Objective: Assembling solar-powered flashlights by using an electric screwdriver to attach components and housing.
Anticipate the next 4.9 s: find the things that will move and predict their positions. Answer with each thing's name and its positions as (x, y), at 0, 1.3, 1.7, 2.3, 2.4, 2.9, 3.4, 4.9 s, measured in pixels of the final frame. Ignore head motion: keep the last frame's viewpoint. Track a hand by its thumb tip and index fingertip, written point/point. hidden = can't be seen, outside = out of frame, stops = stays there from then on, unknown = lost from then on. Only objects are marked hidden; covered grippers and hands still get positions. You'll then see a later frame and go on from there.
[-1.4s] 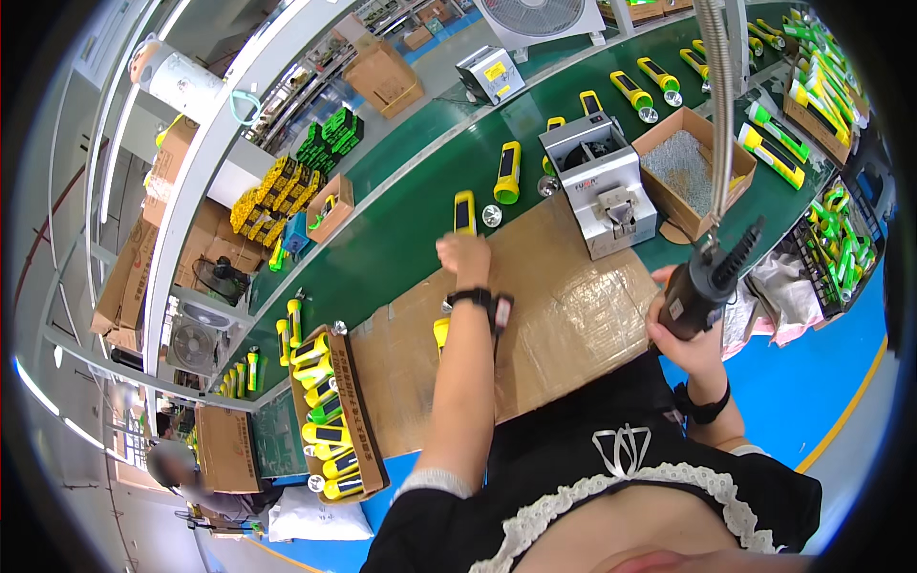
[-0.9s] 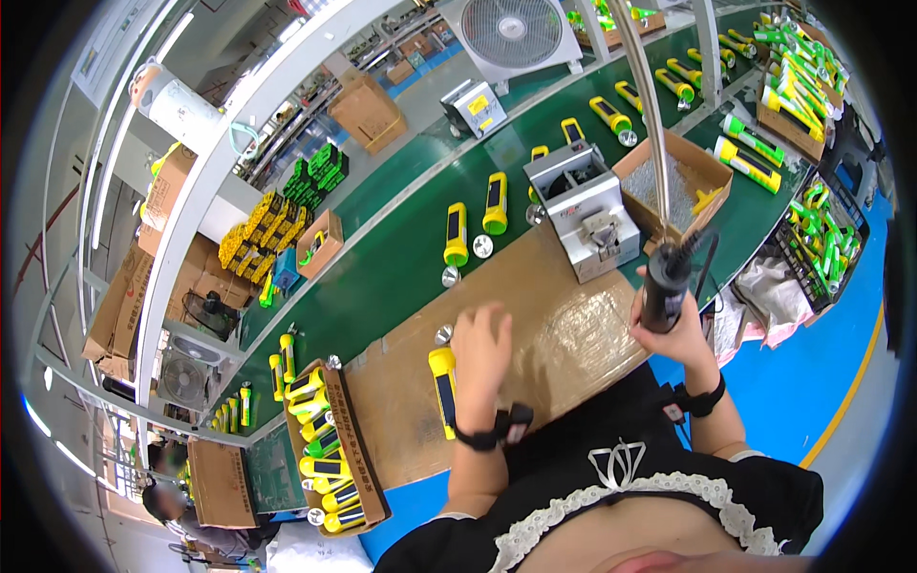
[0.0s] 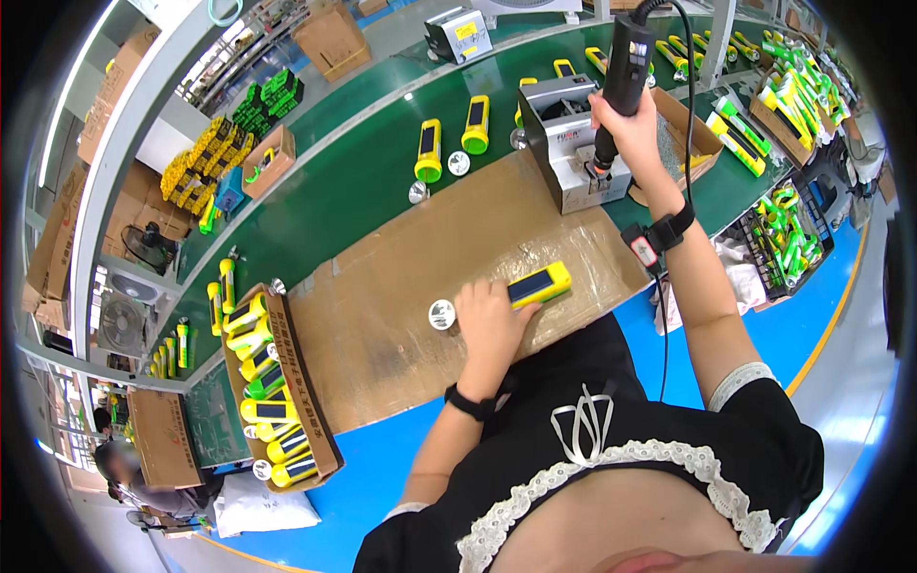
black electric screwdriver: (623, 80) (651, 225) (669, 214) (636, 85) (638, 96) (654, 175) (629, 170) (637, 92)
yellow solar flashlight: (519, 294) (498, 299) (504, 297) (511, 295) (509, 295) (504, 303) (501, 302) (510, 300)
right hand: (589, 100)/(605, 88) (599, 245)/(616, 200) (624, 232)/(640, 166) (600, 104)/(609, 63) (604, 117)/(611, 74) (601, 200)/(620, 140) (580, 201)/(592, 149) (600, 107)/(617, 80)

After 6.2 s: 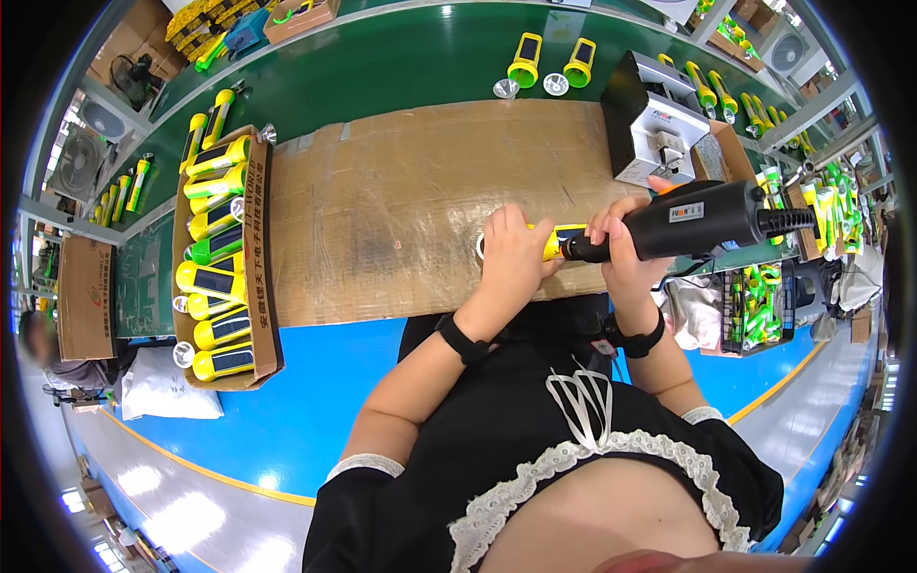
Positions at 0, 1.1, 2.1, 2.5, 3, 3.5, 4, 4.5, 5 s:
black electric screwdriver: (681, 223) (784, 161) (702, 186) (674, 169) (647, 138) (632, 137) (614, 146) (636, 163) (720, 212)
yellow solar flashlight: (552, 241) (569, 241) (563, 245) (557, 248) (555, 236) (561, 245) (552, 238) (556, 242) (573, 242)
left hand: (555, 260)/(548, 228) (541, 267)/(544, 228) (524, 264)/(545, 223) (534, 274)/(547, 224) (545, 262)/(543, 219) (548, 265)/(546, 226) (548, 260)/(540, 220) (543, 263)/(537, 226) (530, 267)/(539, 230)
right hand: (606, 218)/(648, 176) (745, 133)/(777, 119) (637, 189)/(667, 137) (607, 183)/(631, 136) (584, 162)/(604, 115) (586, 164)/(602, 120) (559, 184)/(572, 135) (571, 180)/(599, 119) (663, 202)/(695, 177)

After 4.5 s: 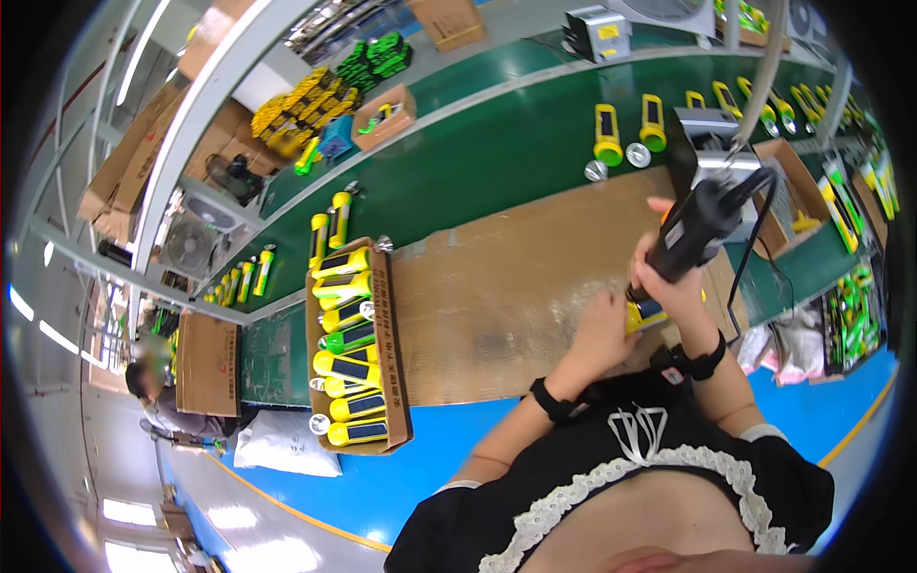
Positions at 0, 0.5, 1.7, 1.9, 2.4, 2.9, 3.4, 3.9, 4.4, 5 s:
black electric screwdriver: (688, 236) (772, 257) (761, 288) (767, 280) (785, 281) (791, 278) (798, 273) (804, 167) (793, 189) (796, 283)
yellow solar flashlight: (639, 315) (653, 313) (545, 187) (541, 147) (552, 145) stops
yellow solar flashlight: (340, 219) (340, 219) (340, 219) (340, 219) (340, 219) (340, 219) (375, 159) (547, 307) (562, 300) (646, 320)
yellow solar flashlight with white streak on panel: (318, 239) (318, 239) (318, 239) (318, 239) (318, 239) (321, 227) (332, 163) (500, 313) (534, 309) (521, 324)
left hand: (634, 332)/(625, 300) (622, 338)/(625, 305) (534, 225)/(508, 221) (541, 178)/(509, 175) (399, 180)/(386, 183) (343, 241)/(327, 246) (369, 176)/(345, 173) (552, 355)/(519, 342) (551, 339)/(573, 315) (686, 336)/(667, 308)
right hand: (635, 266)/(650, 203) (719, 264)/(746, 228) (716, 292)/(748, 252) (723, 284)/(753, 247) (754, 283)/(767, 254) (739, 227)/(716, 241) (754, 266)/(782, 234) (775, 161)/(790, 137) (765, 189)/(776, 150) (755, 287)/(783, 234)

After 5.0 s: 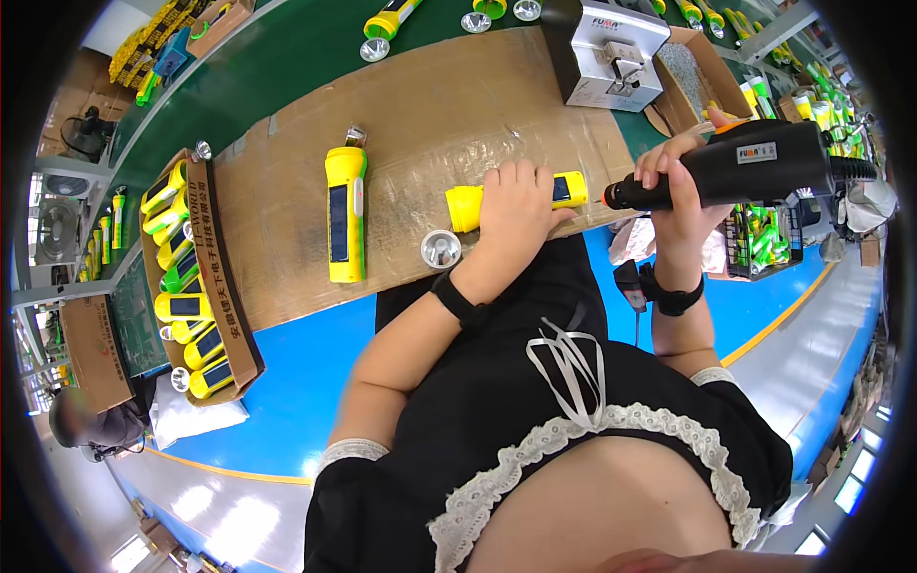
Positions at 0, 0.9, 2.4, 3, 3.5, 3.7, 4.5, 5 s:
black electric screwdriver: (731, 166) (695, 153) (713, 133) (658, 106) (753, 106) (738, 44) (690, 193) (634, 196)
left hand: (568, 219)/(541, 185) (572, 214)/(546, 184) (573, 213)/(561, 181) (575, 212)/(560, 180) (572, 214)/(558, 179) (570, 216)/(558, 167) (506, 215)/(489, 178) (507, 217)/(489, 180)
right hand: (671, 159)/(710, 105) (633, 157)/(663, 104) (643, 123)/(682, 77) (596, 126)/(618, 82) (699, 84)/(733, 40) (693, 22)/(731, 4) (615, 186)/(668, 102) (549, 187)/(605, 119)

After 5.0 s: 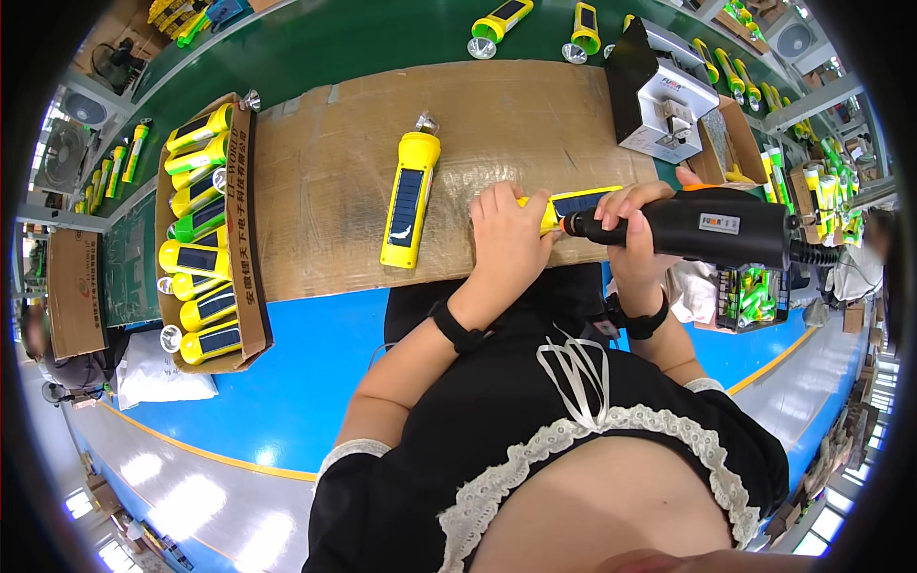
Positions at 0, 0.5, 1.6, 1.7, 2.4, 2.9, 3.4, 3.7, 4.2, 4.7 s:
black electric screwdriver: (691, 229) (676, 197) (733, 91) (742, 116) (675, 128) (663, 121) (655, 111) (670, 121) (640, 105) (640, 112)
left hand: (553, 232)/(547, 194) (552, 232)/(546, 193) (522, 240)/(535, 193) (525, 238)/(537, 193) (547, 236)/(541, 194) (545, 242)/(543, 198) (553, 234)/(544, 193) stops
right hand: (625, 209)/(678, 165) (600, 191)/(644, 151) (709, 83)/(728, 64) (705, 103)/(725, 78) (608, 146)/(636, 87) (596, 145)/(618, 88) (585, 134)/(610, 79) (601, 132)/(630, 82) (579, 131)/(596, 86) (575, 137)/(593, 88)

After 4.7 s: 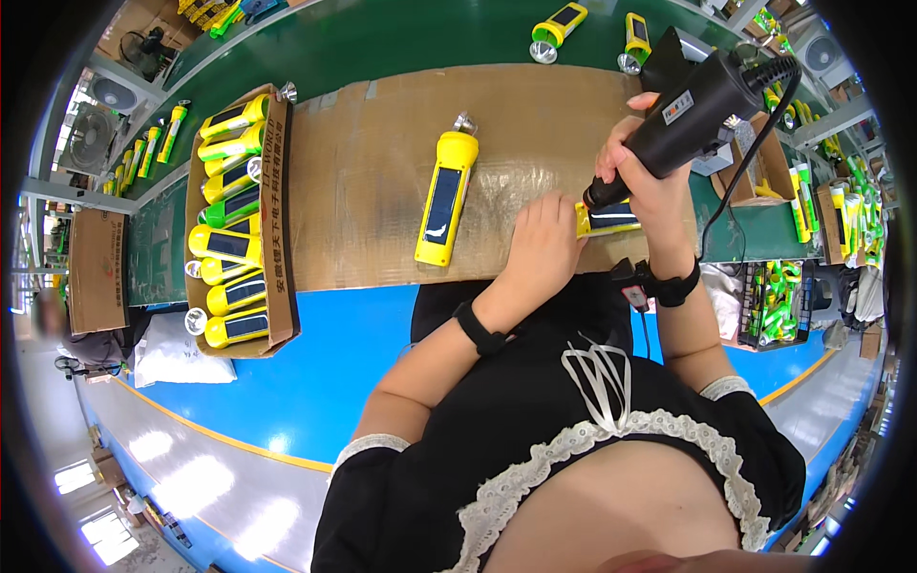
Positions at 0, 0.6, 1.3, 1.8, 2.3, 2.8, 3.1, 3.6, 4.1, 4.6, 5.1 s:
black electric screwdriver: (673, 125) (675, 135) (779, 205) (791, 166) (737, 166) (696, 158) (701, 162) (711, 166) (768, 220) (771, 261) (764, 254)
right hand: (611, 147)/(628, 99) (608, 161)/(627, 110) (784, 227)/(759, 134) (830, 221)/(754, 101) (796, 222)/(685, 101) (743, 214)/(645, 113) (750, 218)/(653, 113) (763, 225)/(660, 114) (806, 312)/(748, 151) (791, 353)/(773, 199) (792, 333)/(767, 199)

